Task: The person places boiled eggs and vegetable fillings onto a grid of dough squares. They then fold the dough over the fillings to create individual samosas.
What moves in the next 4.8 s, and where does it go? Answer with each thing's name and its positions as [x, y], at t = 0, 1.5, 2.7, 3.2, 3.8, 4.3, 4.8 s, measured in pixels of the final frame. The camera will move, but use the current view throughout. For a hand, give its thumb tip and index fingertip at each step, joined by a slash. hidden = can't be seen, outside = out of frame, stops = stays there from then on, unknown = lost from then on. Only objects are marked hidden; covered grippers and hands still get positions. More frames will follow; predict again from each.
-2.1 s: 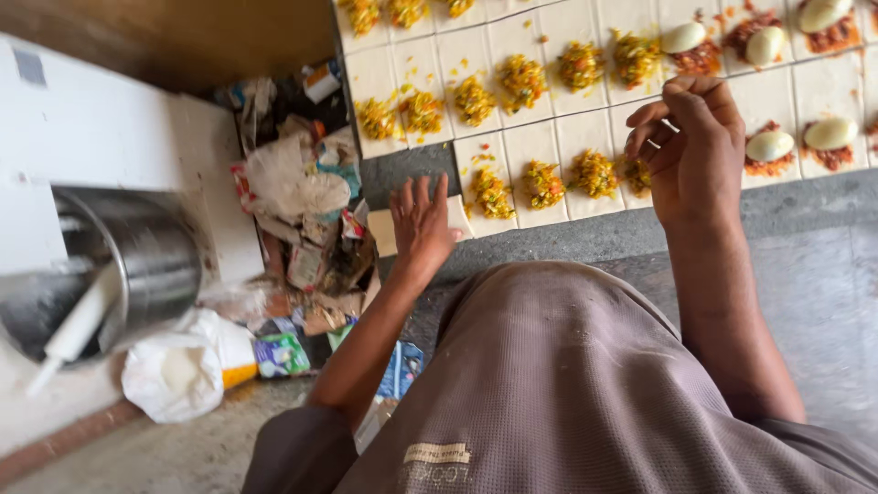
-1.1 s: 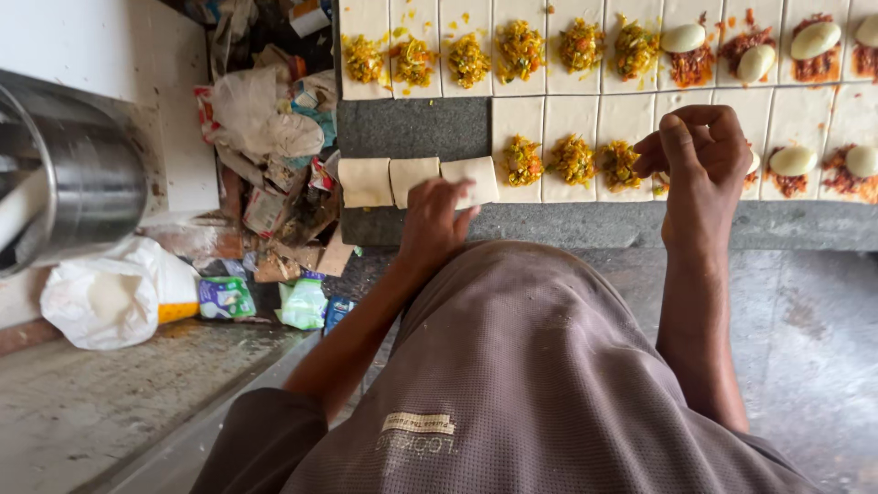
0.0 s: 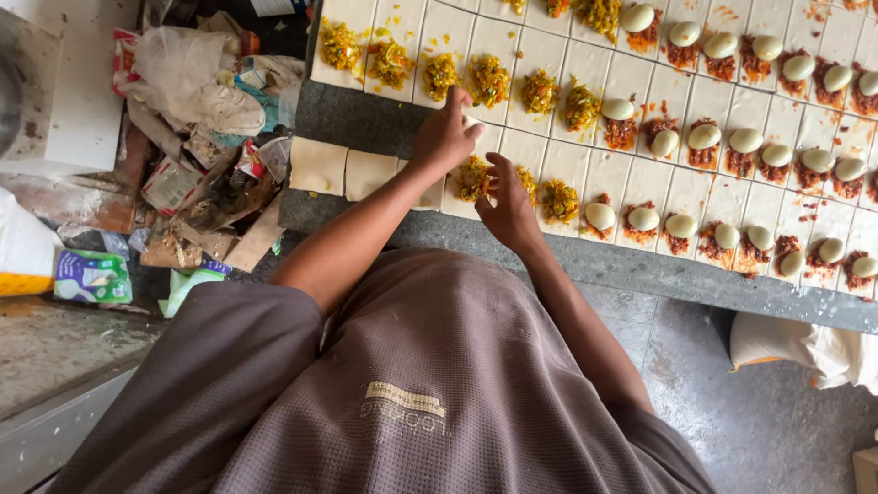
dough square with vegetable filling: [520, 167] [520, 167] [553, 173] [537, 178] stops
dough square with vegetable filling: [561, 189] [561, 189] [561, 189] [561, 189] [603, 167] [608, 188] [613, 192]
left hand: [480, 125]/[467, 101] [507, 153]/[484, 115] [537, 197]/[558, 123] [564, 179]/[558, 112] [595, 130]/[590, 102] [595, 190]/[615, 148] [596, 213]/[621, 166]
right hand: [481, 197]/[491, 151] [611, 186]/[624, 162] [642, 202]/[654, 179] [623, 196]/[630, 168] [651, 210]/[653, 187] [692, 220]/[694, 202] [694, 217]/[695, 202]

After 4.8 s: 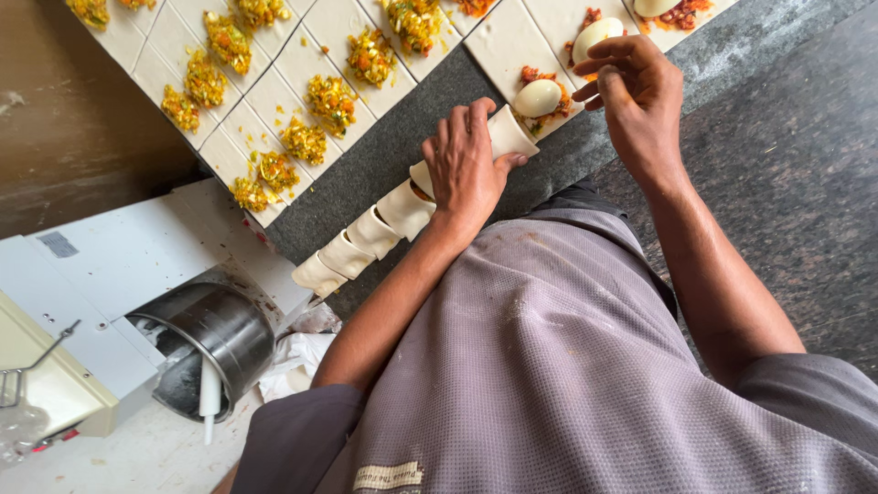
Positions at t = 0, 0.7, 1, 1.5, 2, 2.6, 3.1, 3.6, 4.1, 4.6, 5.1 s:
dough square with vegetable filling: [241, 180] [241, 180] [241, 180] [241, 180] [277, 191] [229, 240] [216, 241] [225, 222] [228, 243] stops
dough square with vegetable filling: [269, 156] [269, 156] [269, 156] [269, 156] [269, 156] [269, 156] [269, 156] [269, 156] [273, 181] [245, 186] [264, 209]
left hand: [519, 158]/[488, 107] [504, 159]/[477, 103] [489, 138]/[484, 94] [437, 205]/[406, 178] [224, 174]/[206, 180] [202, 221]/[204, 226] [249, 229]/[215, 225] [265, 202]/[212, 181] [246, 154]/[230, 159] [236, 145]/[200, 138] [317, 193]/[262, 169]
right hand: [608, 68]/[593, 53] [514, 138]/[513, 100] [517, 126]/[519, 77] [508, 146]/[520, 113] [303, 240]/[285, 226] [264, 264]/[229, 243] [297, 217]/[284, 184] [325, 203]/[319, 177] [262, 231]/[236, 219] [261, 252]/[229, 246] [350, 206]/[334, 200]

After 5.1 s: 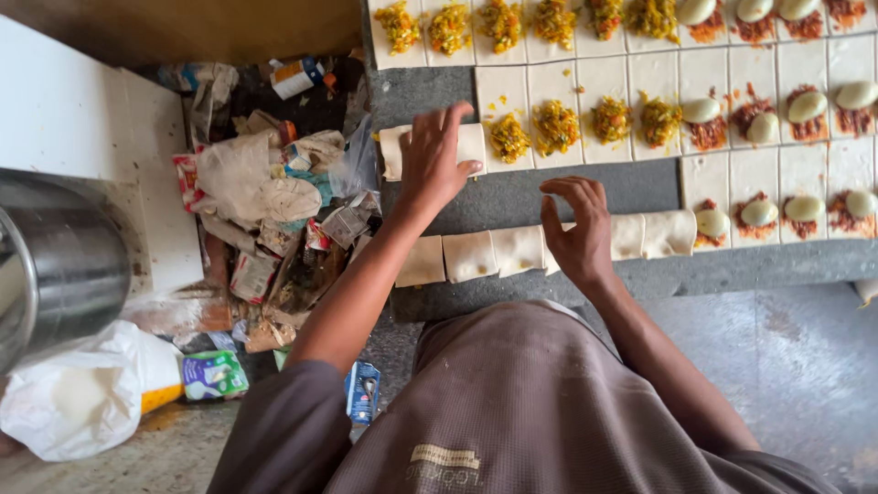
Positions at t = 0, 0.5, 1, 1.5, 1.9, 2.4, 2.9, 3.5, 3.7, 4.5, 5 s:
dough square with vegetable filling: [462, 148] [439, 134] stops
dough square with vegetable filling: [505, 121] [505, 121] [489, 117] [494, 145] [502, 137] [489, 128] stops
dough square with vegetable filling: [554, 115] [554, 115] [554, 115] [554, 115] [554, 115] [554, 115] [559, 84] [547, 123] [549, 121] [561, 124] [561, 124]
dough square with vegetable filling: [606, 111] [606, 111] [606, 111] [606, 111] [606, 111] [606, 111] [606, 111] [606, 111] [606, 111] [605, 95] [623, 70]
left hand: [476, 168]/[462, 116] [472, 136]/[446, 88] [479, 70]/[465, 78] [495, 176]/[492, 138] [501, 149]/[493, 63] [505, 114]/[481, 63] [520, 48]/[501, 23] [534, 149]/[532, 90] [533, 142]/[539, 51] [548, 57]/[535, 63] [562, 63]/[549, 39]
right hand: [548, 201]/[545, 188] [534, 176]/[528, 162] [492, 143]/[494, 103] [605, 109]/[637, 70] [656, 147]/[686, 114] [582, 158]/[581, 131] [576, 137]/[570, 116] [622, 174]/[617, 161] [639, 180]/[637, 167] [590, 148]/[599, 103] [606, 112]/[604, 77]

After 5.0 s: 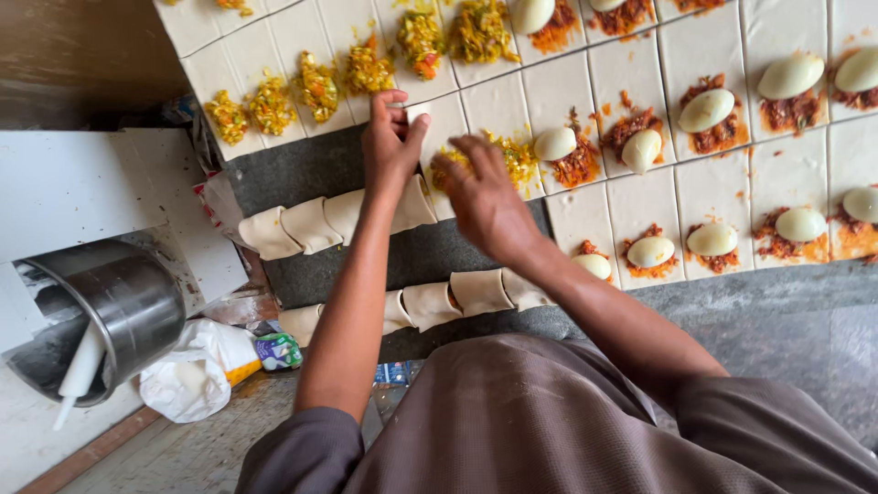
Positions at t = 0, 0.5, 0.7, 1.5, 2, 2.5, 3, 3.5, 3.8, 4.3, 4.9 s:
dough square with vegetable filling: [444, 155] [454, 165] [460, 166] [443, 161] [440, 157] [435, 166] [453, 163] [455, 163] [457, 161] [467, 151] [464, 150]
left hand: [425, 117]/[404, 95] [442, 121]/[426, 108] [452, 116]/[436, 101] [446, 113]/[432, 98] [442, 118]/[432, 103] [440, 122]/[427, 105] [455, 117]/[440, 96] stops
right hand: [453, 188]/[437, 157] [480, 30]/[471, 17] outside outside outside outside outside outside [493, 30]/[477, 20] [492, 21]/[482, 20] [544, 8]/[499, 16]

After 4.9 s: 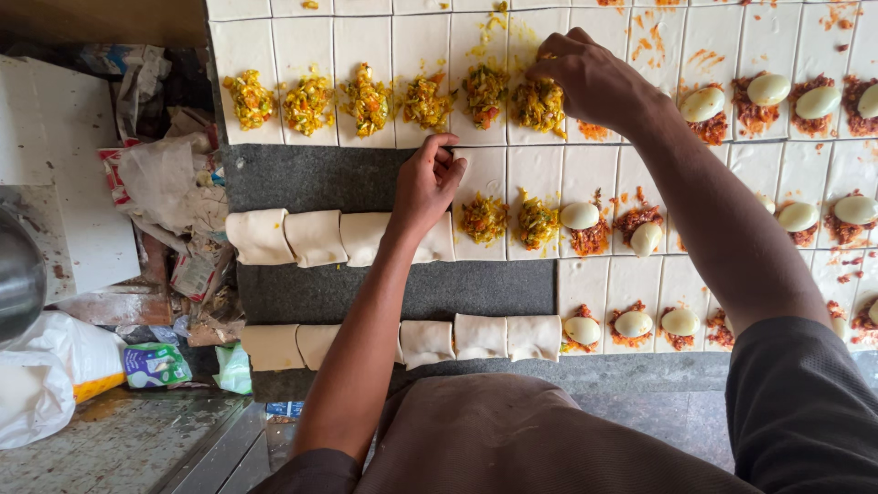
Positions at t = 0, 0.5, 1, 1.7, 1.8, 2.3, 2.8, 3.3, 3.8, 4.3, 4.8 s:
dough square with vegetable filling: [481, 209] [483, 210] [493, 228] [455, 238] [450, 235] [411, 296] [448, 244] [461, 246] [445, 262] [436, 346] [473, 290]
left hand: [464, 162]/[455, 141] [463, 163]/[455, 144] [463, 163]/[455, 143] [458, 139]/[442, 110] [463, 141]/[447, 104] [434, 182]/[415, 143] [437, 144]/[435, 136] [444, 142]/[444, 138] [451, 149]/[437, 145] [465, 244]/[463, 215] [490, 223]/[484, 180]

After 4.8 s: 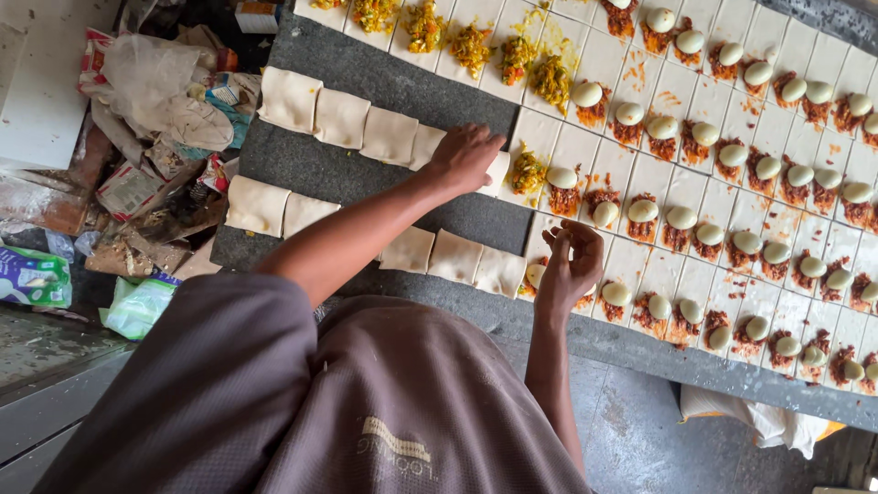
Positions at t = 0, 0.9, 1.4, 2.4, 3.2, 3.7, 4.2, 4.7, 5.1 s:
dough square with vegetable filling: [490, 172] [547, 169] stops
dough square with vegetable filling: [530, 162] [530, 162] [551, 161] [586, 177] [602, 188] stops
dough square with vegetable filling: [322, 7] [322, 7] [322, 7] [322, 7] [322, 7] [322, 7] [392, 55] [398, 77] [391, 43]
left hand: [488, 178]/[499, 137] [488, 184]/[492, 146] [538, 135]/[525, 127] [549, 192]/[582, 144] [553, 169]/[574, 125] [333, 62]/[333, 56] [344, 39]/[339, 38] [354, 11]/[347, 7] [359, 2]/outside
right hand: [565, 235]/[567, 226] [548, 196]/[569, 176] [536, 183]/[547, 163] [634, 232]/[640, 224] [631, 233]/[631, 223] [665, 108]/[676, 95] [481, 50]/[476, 30] [483, 155]/[491, 141] [493, 244]/[506, 226]

